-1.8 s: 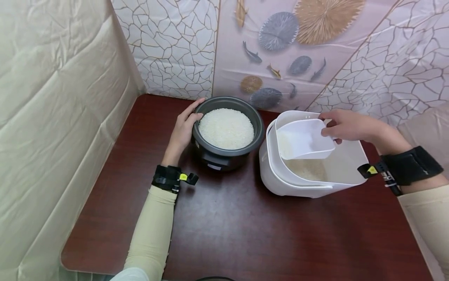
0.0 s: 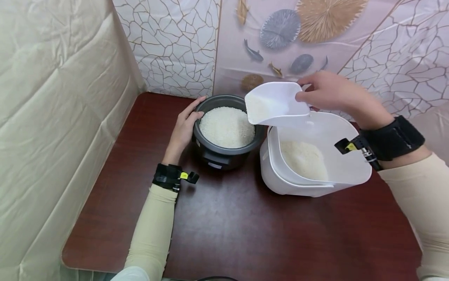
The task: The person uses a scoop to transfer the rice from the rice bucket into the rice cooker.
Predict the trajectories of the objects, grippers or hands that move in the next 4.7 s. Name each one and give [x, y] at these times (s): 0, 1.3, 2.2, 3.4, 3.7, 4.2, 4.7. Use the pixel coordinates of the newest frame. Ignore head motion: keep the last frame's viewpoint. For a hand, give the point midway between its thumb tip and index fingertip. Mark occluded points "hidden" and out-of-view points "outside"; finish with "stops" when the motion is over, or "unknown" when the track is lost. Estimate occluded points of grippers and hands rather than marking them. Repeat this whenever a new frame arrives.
white plastic rice scoop: [279, 103] [231, 115] [230, 116] [232, 111] [232, 109] [233, 104] [235, 94]
right hand: [299, 96] [251, 102] [250, 104] [250, 95] [249, 92] [244, 78] [243, 70]

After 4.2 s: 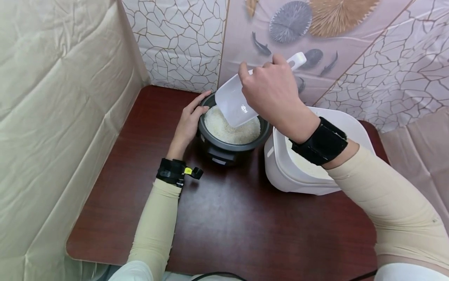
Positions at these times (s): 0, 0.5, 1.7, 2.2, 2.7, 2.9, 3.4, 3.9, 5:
white plastic rice scoop: [241, 99] [243, 90] [265, 87] [283, 93] [310, 107] [315, 112] [320, 125] [312, 133] hidden
right hand: [253, 73] [253, 64] [285, 65] [310, 80] [335, 96] [338, 102] [340, 113] [325, 119] unknown

